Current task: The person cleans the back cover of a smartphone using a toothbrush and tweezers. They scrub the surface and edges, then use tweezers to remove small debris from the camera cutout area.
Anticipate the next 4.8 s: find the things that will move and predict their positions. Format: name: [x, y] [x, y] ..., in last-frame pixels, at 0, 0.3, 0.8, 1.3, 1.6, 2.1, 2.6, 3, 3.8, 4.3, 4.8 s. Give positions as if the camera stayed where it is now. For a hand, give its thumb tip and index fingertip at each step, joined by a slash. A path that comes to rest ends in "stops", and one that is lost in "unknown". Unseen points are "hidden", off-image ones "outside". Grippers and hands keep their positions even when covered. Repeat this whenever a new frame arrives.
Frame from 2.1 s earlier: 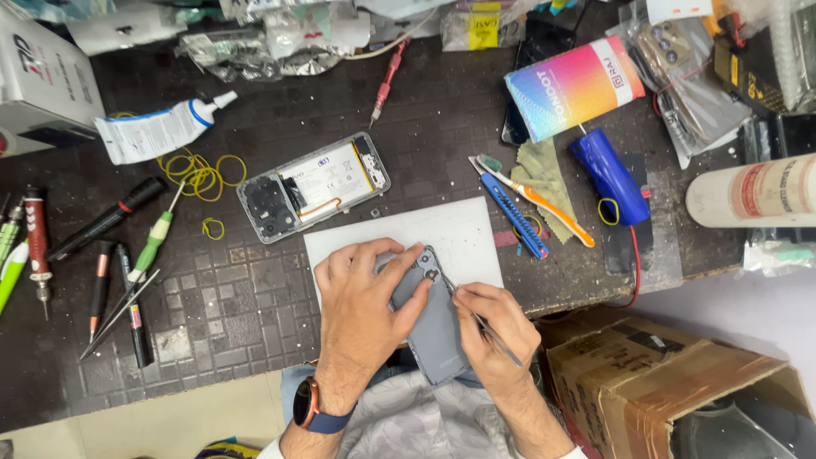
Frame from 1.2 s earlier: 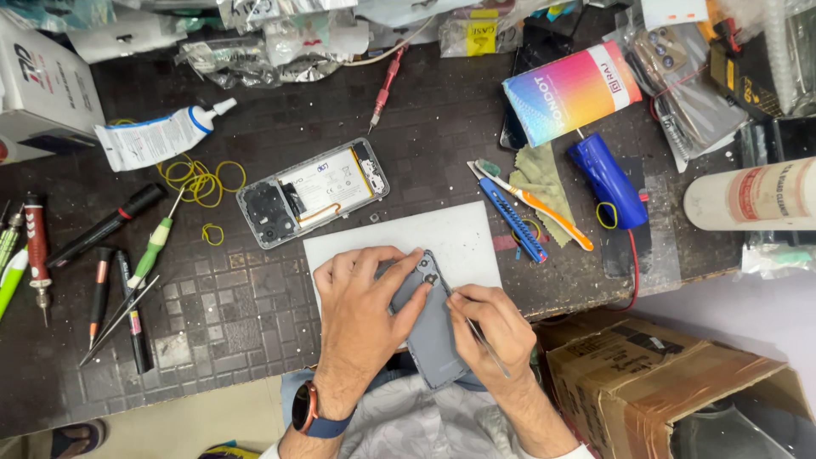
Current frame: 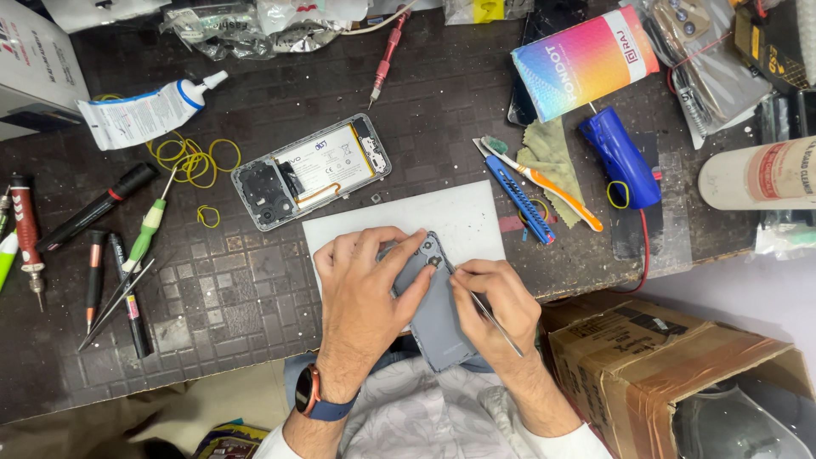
silver metal tweezers: [487, 314] [478, 311] [489, 307] [480, 314] [480, 312] [489, 307] [502, 307] [503, 308] [489, 309] stops
right hand: [454, 280]/[465, 279] [449, 275]/[459, 275] [455, 275]/[466, 275] [448, 272]/[456, 271] [446, 269]/[455, 268] [452, 267]/[466, 266] [462, 271]/[478, 262] [463, 282]/[476, 267] [450, 273]/[468, 281] stops

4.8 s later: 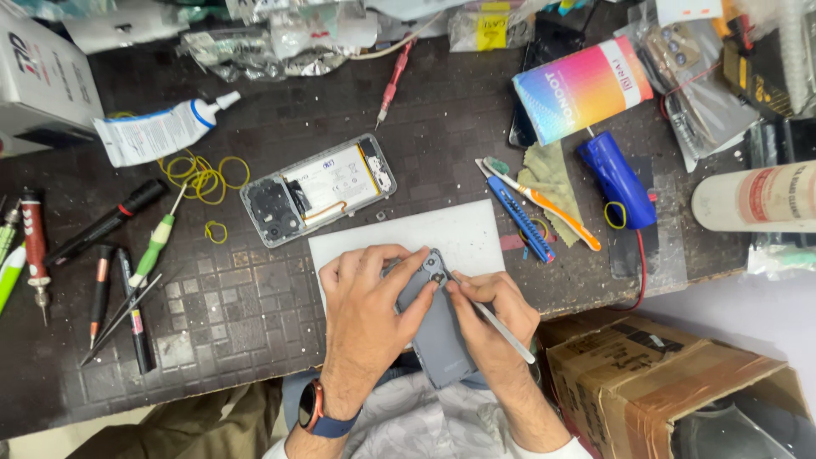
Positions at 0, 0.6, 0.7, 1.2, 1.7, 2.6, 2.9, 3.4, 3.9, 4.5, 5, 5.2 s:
gray smartphone back cover: [436, 320] [439, 319] [438, 319] [437, 319] [436, 318] [435, 319] [433, 318] [438, 321] [436, 322] [450, 336] [456, 349] [447, 343]
silver metal tweezers: [493, 320] [499, 316] [500, 318] [499, 315] [489, 325] [486, 319] [483, 325] [515, 322] [488, 294] [506, 307] [547, 301] [648, 313]
left hand: [433, 287]/[426, 250] [435, 289]/[428, 252] [435, 289]/[427, 252] [435, 287]/[425, 251] [434, 286]/[425, 250] [433, 287]/[426, 250] [434, 286]/[427, 249] [441, 293]/[417, 242] [444, 302]/[423, 274] [461, 320]/[447, 296] [460, 320]/[444, 297] [451, 316]/[432, 291]
right hand: [451, 286]/[469, 294] [457, 285]/[475, 290] [458, 285]/[478, 288] [469, 291]/[478, 279] [456, 294]/[466, 288] [456, 291]/[468, 287] [455, 289]/[463, 287] [494, 287]/[490, 282] [465, 288]/[472, 274] [485, 307]/[496, 292] [538, 299]/[542, 295] [604, 313]/[599, 327]

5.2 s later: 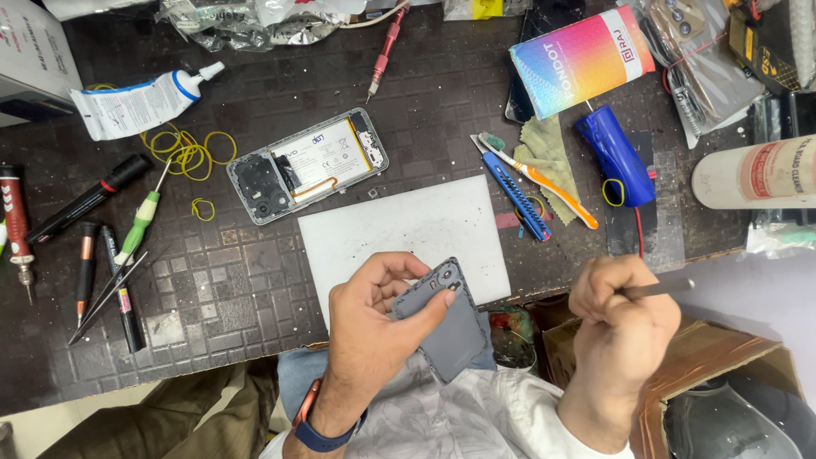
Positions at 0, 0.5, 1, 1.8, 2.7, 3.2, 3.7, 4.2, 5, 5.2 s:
gray smartphone back cover: [441, 324] [441, 333] [438, 332] [436, 334] [434, 333] [439, 335] [437, 338] [428, 347] stops
silver metal tweezers: [644, 291] [518, 289] [501, 290] [508, 287] [554, 283] [510, 306] [497, 299] [509, 300] stops
left hand: [445, 296]/[426, 272] [452, 309]/[436, 280] [449, 309]/[438, 283] [445, 309]/[432, 282] [441, 306]/[425, 278] [441, 307]/[425, 277] [443, 300]/[431, 277] [450, 315]/[441, 288] [451, 311]/[439, 285] [454, 313]/[445, 287]
right hand: [600, 292]/[595, 305] [477, 294]/[478, 281] [478, 294]/[479, 279] [473, 299]/[470, 289] [516, 290]/[510, 288] [476, 305]/[477, 298] [468, 306]/[472, 310] [471, 307]/[472, 301] [477, 299]/[477, 292] [474, 302]/[475, 295]

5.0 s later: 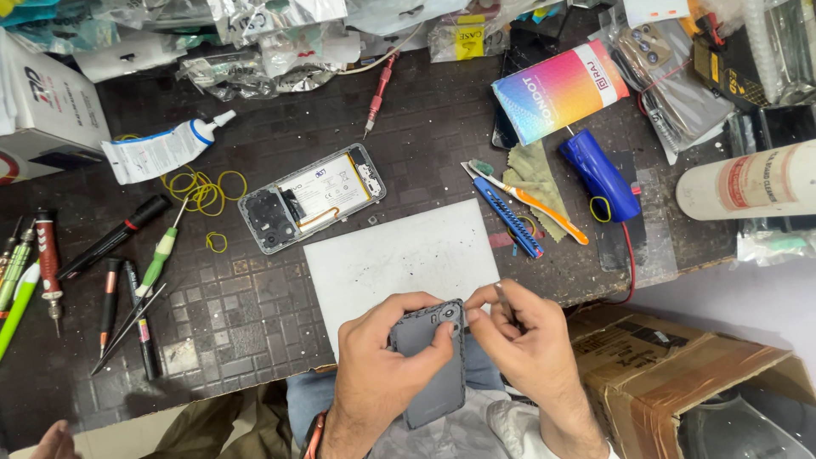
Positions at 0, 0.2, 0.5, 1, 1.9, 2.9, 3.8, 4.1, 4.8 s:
gray smartphone back cover: [430, 365] [431, 366] [429, 367] [431, 342] [432, 343] [426, 343] [429, 359] [431, 365] [421, 320]
silver metal tweezers: [506, 306] [505, 311] [511, 306] [503, 311] [497, 315] [483, 319] [499, 308] [502, 311] [526, 264]
left hand: [448, 329]/[436, 304] [451, 330]/[442, 306] [452, 334]/[444, 311] [452, 338]/[446, 313] [453, 337]/[445, 313] [450, 335]/[442, 310] [452, 334]/[444, 310] [452, 333]/[445, 309] [403, 277]/[398, 259]
right hand: [475, 316]/[475, 310] [473, 320]/[473, 313] [484, 317]/[482, 311] [477, 321]/[478, 304] [483, 318]/[488, 302] [468, 315]/[474, 296] [477, 312]/[479, 299] [478, 314]/[481, 303] [500, 277]/[487, 258]

